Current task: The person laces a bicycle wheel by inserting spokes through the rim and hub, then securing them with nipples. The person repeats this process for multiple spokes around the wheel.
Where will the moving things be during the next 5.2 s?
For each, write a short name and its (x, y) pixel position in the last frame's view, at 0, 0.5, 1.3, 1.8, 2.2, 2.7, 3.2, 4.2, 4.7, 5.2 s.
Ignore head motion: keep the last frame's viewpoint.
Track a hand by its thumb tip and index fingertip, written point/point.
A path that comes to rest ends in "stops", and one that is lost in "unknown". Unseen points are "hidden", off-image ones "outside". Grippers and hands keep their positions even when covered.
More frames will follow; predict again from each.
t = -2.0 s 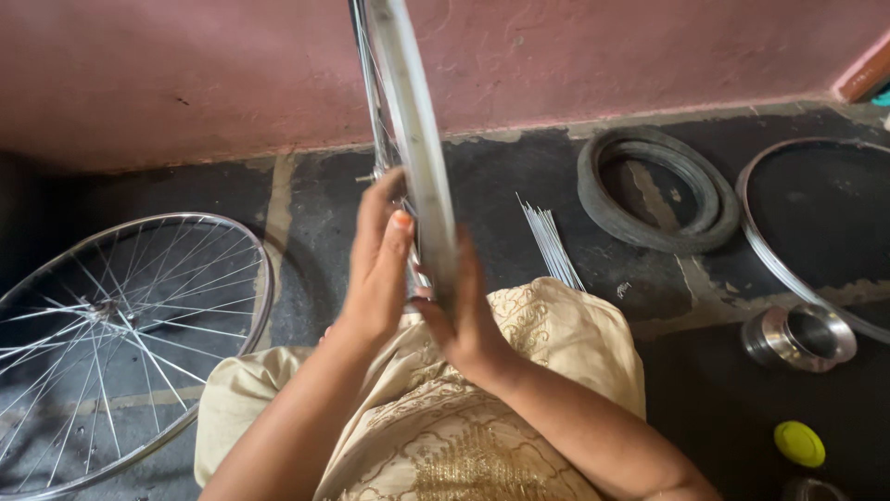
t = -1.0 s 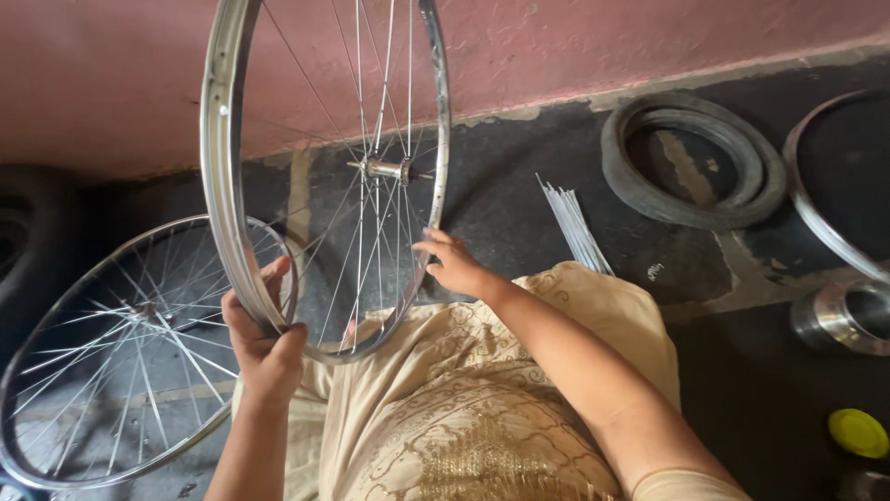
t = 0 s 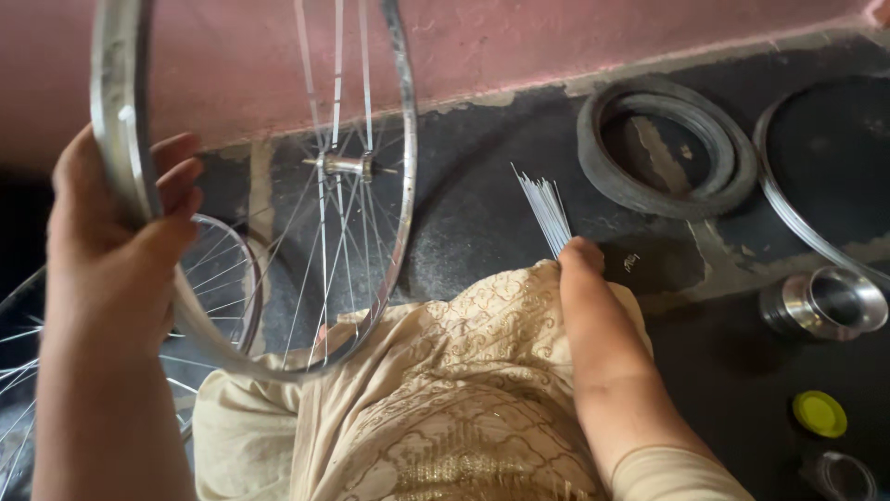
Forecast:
partly laced bicycle wheel: (299, 160) (284, 172) (302, 171) (310, 167) (315, 166) (315, 165) (316, 165) (334, 168) (343, 166) (324, 169)
single metal spoke: hidden (555, 218) (536, 132) (477, 170) (475, 168) (474, 169) (437, 166) (338, 184) (283, 185) (236, 174)
left hand: (194, 221)/(119, 108) (217, 348)/(135, 253) (189, 308)/(113, 222) (192, 302)/(116, 214) (199, 296)/(124, 210) (201, 300)/(129, 211) (200, 305)/(132, 218) (253, 224)/(268, 229) (236, 181)/(251, 180) (174, 169)/(152, 171)
right hand: (574, 246)/(578, 249) (578, 240)/(577, 240) (533, 153)/(536, 141) (539, 173)/(521, 171) (537, 169)/(519, 169) (536, 169)/(518, 169) (515, 170)/(507, 170) (383, 181)/(412, 151) (385, 180)/(419, 155) (372, 180)/(396, 159)

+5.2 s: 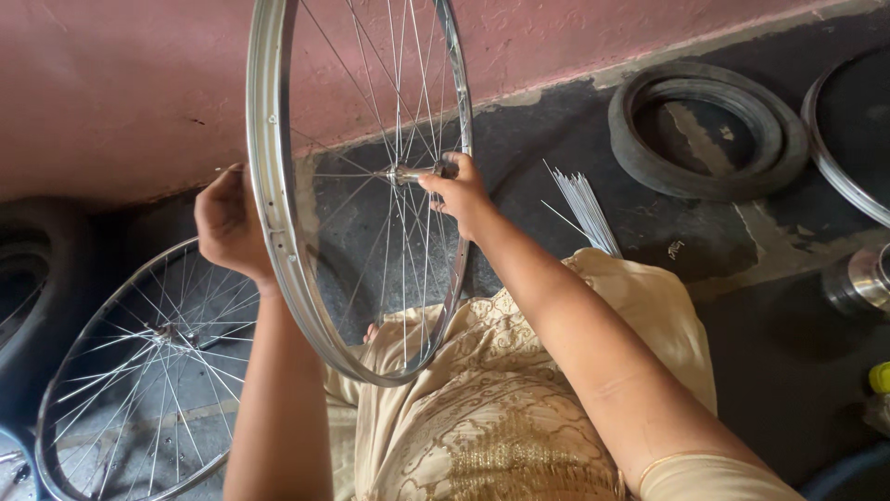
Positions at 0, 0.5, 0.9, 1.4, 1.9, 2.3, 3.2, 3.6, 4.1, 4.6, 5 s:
partly laced bicycle wheel: (375, 173) (379, 171) (378, 173) (388, 177) (400, 174) (398, 171) (396, 157) (427, 149) (406, 156) (424, 164) (407, 167)
single metal spoke: (309, 174) (322, 157) (325, 160) (353, 217) (354, 217) (363, 208) (357, 201) (397, 190) (381, 210) (385, 217) (389, 212)
small clear jar: hidden hidden hidden hidden hidden outside outside outside outside outside (848, 363)
yellow plastic lid: (882, 377) (882, 377) (882, 377) (882, 377) (882, 377) (882, 377) (882, 377) (882, 377) (882, 377) (882, 377) (854, 329)
left hand: (259, 171)/(238, 175) (323, 130)/(285, 147) (300, 158)/(305, 139) (315, 309)/(336, 291) (358, 272)/(293, 194) (339, 254)/(353, 194) (332, 259)/(341, 198) (364, 257)/(371, 196) (349, 271)/(354, 222) (350, 282)/(356, 228) (357, 279)/(366, 229)
right hand: (421, 180)/(441, 158) (422, 179)/(438, 162) (422, 180)/(438, 160) (433, 173)/(459, 137) (442, 170)/(433, 160) (430, 175)/(422, 154) (662, 252)/(673, 243) (682, 245)/(685, 244) (673, 265)/(694, 260) (800, 305)/(804, 301) (854, 309)/(864, 314)

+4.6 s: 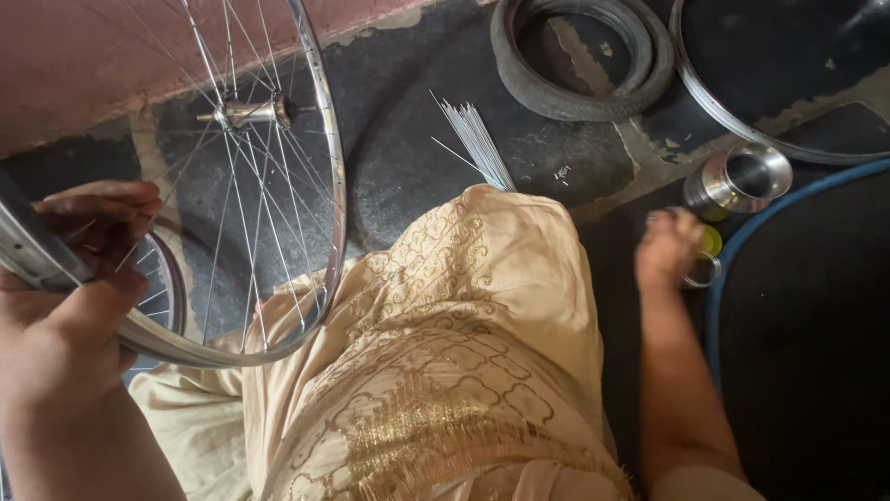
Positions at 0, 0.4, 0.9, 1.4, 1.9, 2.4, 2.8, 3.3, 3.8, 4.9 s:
partly laced bicycle wheel: (202, 125) (181, 131) (162, 143) (158, 142) (178, 136) (166, 142) (165, 143) (135, 158) (127, 147) (227, 129)
small clear jar: (699, 270) (684, 265) (642, 257) (609, 250) (595, 247) (591, 233) (605, 212) (570, 255) stops
yellow plastic lid: (709, 241) (687, 236) (647, 224) (608, 222) stops
left hand: (128, 287)/(115, 220) (147, 279)/(137, 218) (139, 283)/(134, 224) (140, 281)/(130, 228) (134, 284)/(128, 221) (144, 290)/(130, 230) (131, 295)/(109, 235) (138, 280)/(114, 250) (136, 285)/(109, 254) (328, 222)/(308, 185)
right hand: (653, 218)/(655, 215) (694, 215)/(701, 218) (624, 224)/(627, 222) (663, 204)/(665, 198) (597, 250)/(615, 250) (600, 257)/(595, 244) (610, 236)/(615, 229) (630, 204)/(626, 200) (553, 214)/(556, 206) (345, 336)/(340, 335)

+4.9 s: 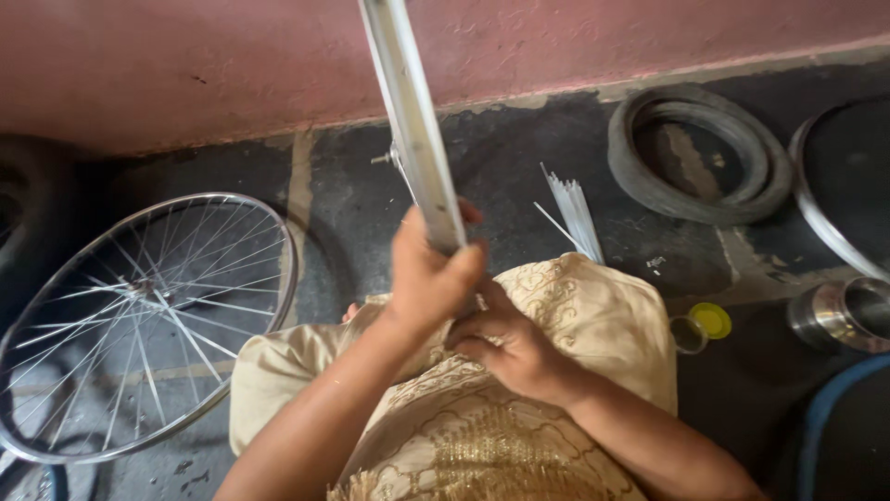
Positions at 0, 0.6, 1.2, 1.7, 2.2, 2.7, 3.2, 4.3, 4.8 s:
partly laced bicycle wheel: (421, 156) (445, 157) (419, 168) (416, 165) (408, 166) (407, 165) (407, 166) (395, 150) (403, 155)
small metal spoke nipple: hidden hidden hidden (531, 255) (482, 229) (490, 234) (489, 231) hidden hidden
left hand: (476, 247)/(468, 213) (498, 240)/(509, 236) (476, 245)/(487, 241) (476, 234)/(484, 234) (477, 228)/(484, 230) (479, 231)/(490, 229) (479, 230)/(490, 226) (472, 243)/(484, 228) (470, 245)/(483, 228)
right hand: (454, 353)/(452, 350) (478, 363)/(469, 359) (484, 363)/(479, 358) (539, 265)/(540, 238) (499, 238)/(487, 223) (494, 237)/(496, 229) (496, 237)/(493, 226) (503, 287)/(493, 249) (480, 304)/(521, 256)

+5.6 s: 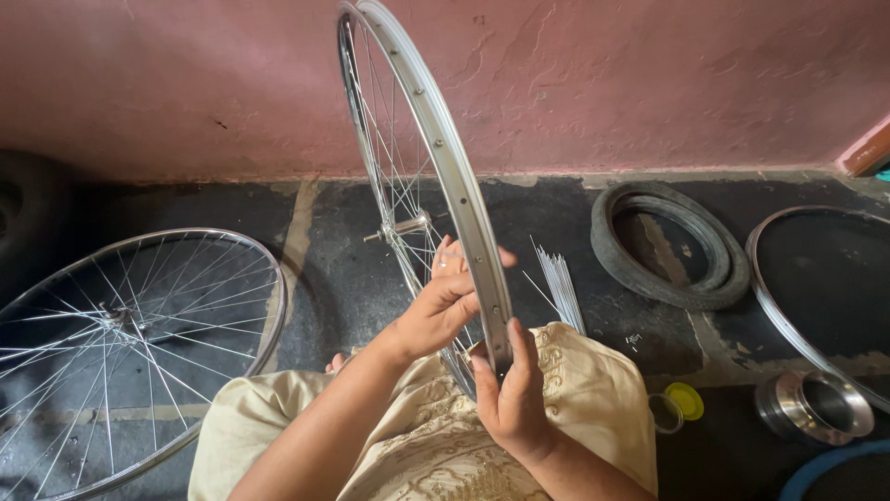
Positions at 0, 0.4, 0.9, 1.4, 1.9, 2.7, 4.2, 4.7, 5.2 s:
partly laced bicycle wheel: (420, 212) (425, 219) (427, 223) (430, 222) (388, 202) (384, 205) (404, 193) (409, 197) (403, 215)
left hand: (490, 302)/(502, 306) (486, 313)/(491, 301) (482, 312)/(493, 293) (479, 291)/(497, 282) (358, 266)/(328, 211) (289, 305)/(287, 235) (312, 335)/(310, 286) (374, 349)/(314, 288) (353, 290)/(370, 226)
right hand: (479, 361)/(512, 322) (479, 365)/(507, 325) (479, 364)/(511, 325) (473, 361)/(520, 319) (426, 376)/(426, 317) (437, 292)/(422, 269) (420, 179)/(416, 171) (415, 212)/(409, 200) (409, 243)/(403, 224)

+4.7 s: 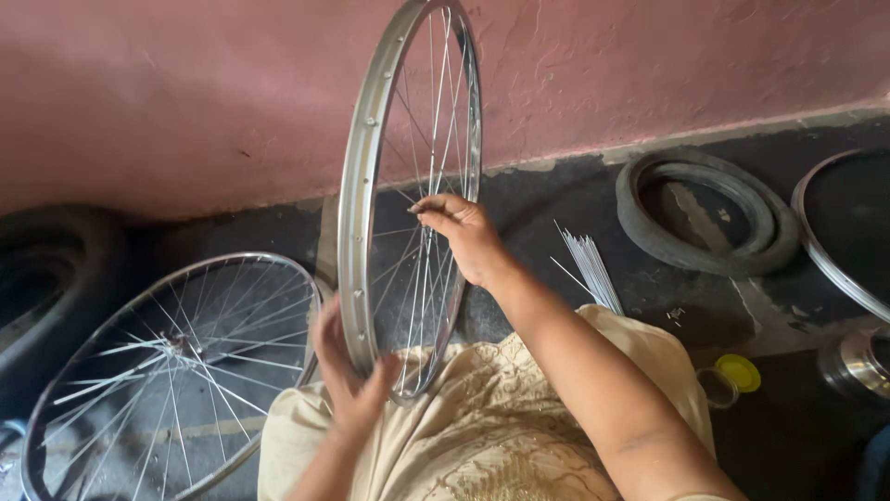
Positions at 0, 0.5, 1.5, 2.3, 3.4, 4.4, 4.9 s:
partly laced bicycle wheel: (414, 206) (410, 225) (434, 198) (464, 211) (463, 224) (454, 229) (453, 228)
left hand: (397, 354)/(335, 303) (368, 302)/(377, 241) (354, 289)/(367, 227) (501, 299)/(483, 244) (524, 304)/(531, 303) (519, 281)/(524, 270) (518, 275)/(525, 267)
right hand: (424, 219)/(417, 208) (420, 249)/(413, 232) (681, 314)/(688, 316) (500, 405)/(493, 396) (545, 422)/(539, 416) (548, 289)/(539, 271) (538, 282)/(537, 271)

